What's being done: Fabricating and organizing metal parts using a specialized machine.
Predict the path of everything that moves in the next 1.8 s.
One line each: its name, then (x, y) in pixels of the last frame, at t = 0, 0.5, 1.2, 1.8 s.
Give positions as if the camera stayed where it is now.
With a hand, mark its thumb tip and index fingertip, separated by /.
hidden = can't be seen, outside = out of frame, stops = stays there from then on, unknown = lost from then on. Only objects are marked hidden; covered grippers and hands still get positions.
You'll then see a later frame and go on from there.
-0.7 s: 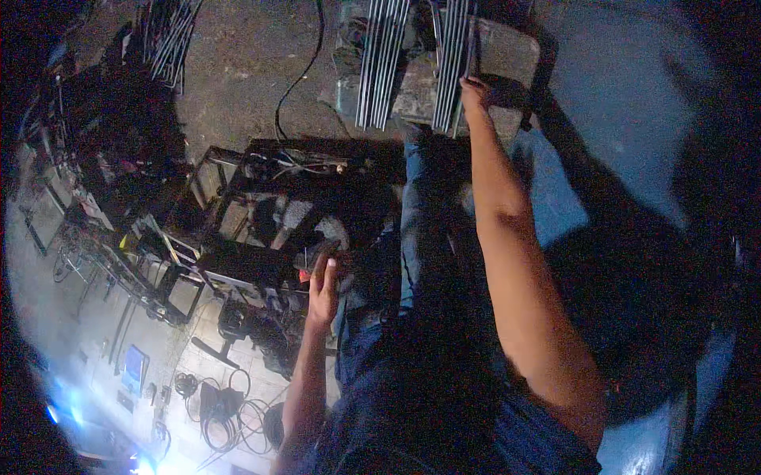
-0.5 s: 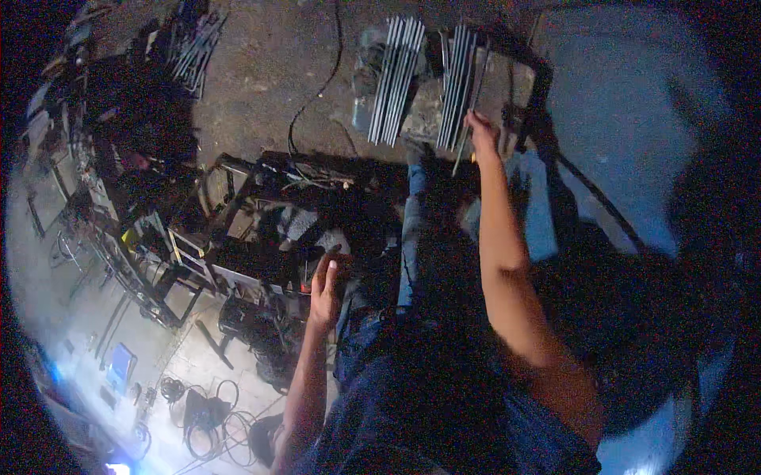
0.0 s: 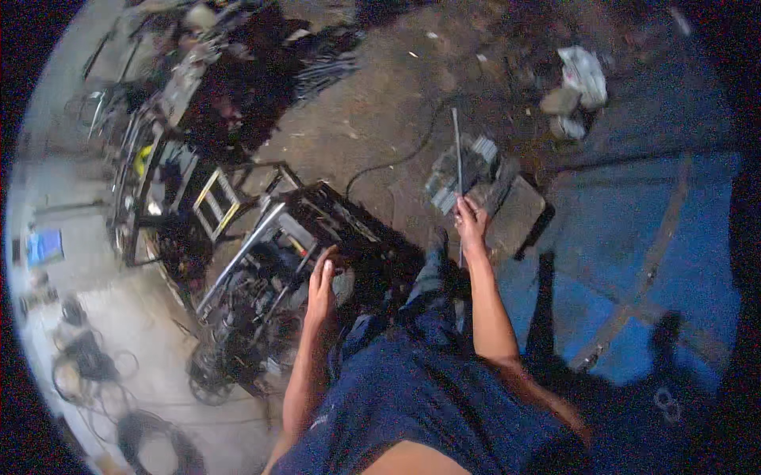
thin metal rod: (459, 186) (230, 277) (191, 280) (200, 228)
left hand: (327, 262)/(334, 248) (154, 317)/(162, 279) (160, 338)/(158, 302) (168, 320)/(166, 278)
right hand: (460, 200)/(455, 200) (261, 301)/(254, 296) (215, 305)/(211, 305) (210, 222)/(201, 218)

